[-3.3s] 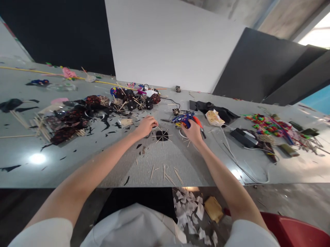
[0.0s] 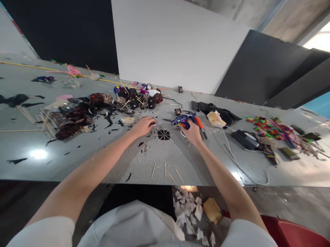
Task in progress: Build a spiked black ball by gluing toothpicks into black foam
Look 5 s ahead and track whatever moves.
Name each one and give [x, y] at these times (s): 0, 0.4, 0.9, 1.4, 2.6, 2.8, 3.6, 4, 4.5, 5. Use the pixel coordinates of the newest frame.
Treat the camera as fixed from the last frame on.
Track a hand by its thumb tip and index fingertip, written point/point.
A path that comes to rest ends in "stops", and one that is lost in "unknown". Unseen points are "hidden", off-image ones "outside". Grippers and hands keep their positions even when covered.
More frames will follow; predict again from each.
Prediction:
left hand: [154, 125]/[157, 124] [151, 122]/[155, 122] [153, 130]/[160, 131] [152, 129]/[159, 130] [153, 130]/[159, 132] [154, 129]/[160, 131] [156, 131]/[163, 132] [156, 131]/[162, 133] [155, 126]/[163, 124] [158, 126]/[159, 128]

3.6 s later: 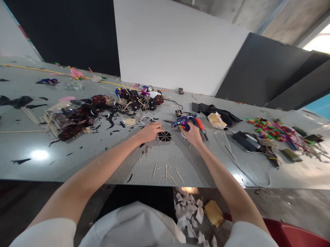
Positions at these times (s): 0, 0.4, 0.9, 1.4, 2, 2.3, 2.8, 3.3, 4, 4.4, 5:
left hand: [157, 132]/[164, 134] [157, 132]/[163, 135] [156, 128]/[163, 126] [159, 127]/[160, 129] [162, 129]/[157, 133] [161, 131]/[158, 133] [160, 135]/[160, 135] [160, 133]/[160, 134] [161, 135]/[161, 136] stops

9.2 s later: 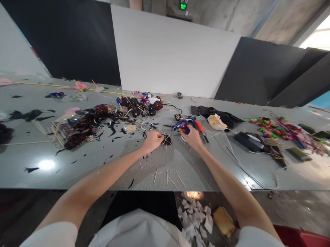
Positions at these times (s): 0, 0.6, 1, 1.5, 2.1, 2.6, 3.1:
black foam disc with toothpick spokes: [166, 140] [163, 133] [162, 132] [155, 126] [154, 127] [155, 128] [156, 132]
left hand: [163, 136]/[162, 143] [162, 129]/[160, 135] [160, 127]/[160, 132] [153, 120]/[153, 124] [151, 121]/[154, 121] [149, 122]/[152, 122] [151, 122]/[158, 124]

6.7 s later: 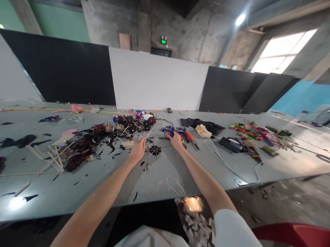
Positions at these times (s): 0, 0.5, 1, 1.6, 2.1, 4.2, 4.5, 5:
long wooden stick: [150, 133] [152, 135] [139, 127] [141, 137] [149, 135] hidden [149, 134] [150, 134]
orange and black utility knife: [192, 139] [190, 137] [193, 131] [183, 124] [157, 135] [153, 139] stops
left hand: [146, 142]/[148, 138] [147, 142]/[149, 139] [140, 135]/[140, 138] [136, 133]/[140, 136] [150, 143]/[151, 141] unknown
right hand: [168, 136]/[170, 134] [190, 137]/[196, 137] [194, 132]/[195, 132] [181, 127]/[180, 127] [155, 140]/[156, 141] [160, 139]/[162, 145] [161, 138]/[163, 143] [161, 138]/[163, 142]

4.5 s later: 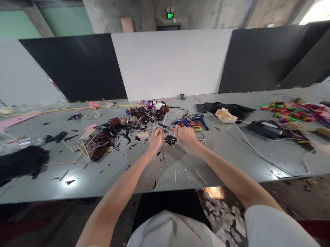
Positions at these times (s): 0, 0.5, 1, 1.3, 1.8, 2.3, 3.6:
orange and black utility knife: [168, 128] [169, 128] [182, 118] [181, 117] [178, 119] [180, 118] [178, 121]
left hand: [164, 127]/[162, 135] [165, 129]/[164, 135] [169, 130]/[169, 137] [166, 129]/[165, 135] stops
right hand: [177, 127]/[179, 132] [177, 127]/[179, 131] [187, 119]/[190, 124] [181, 121]/[183, 124] [178, 121]/[179, 128] [180, 120]/[180, 126] [176, 125]/[176, 126]

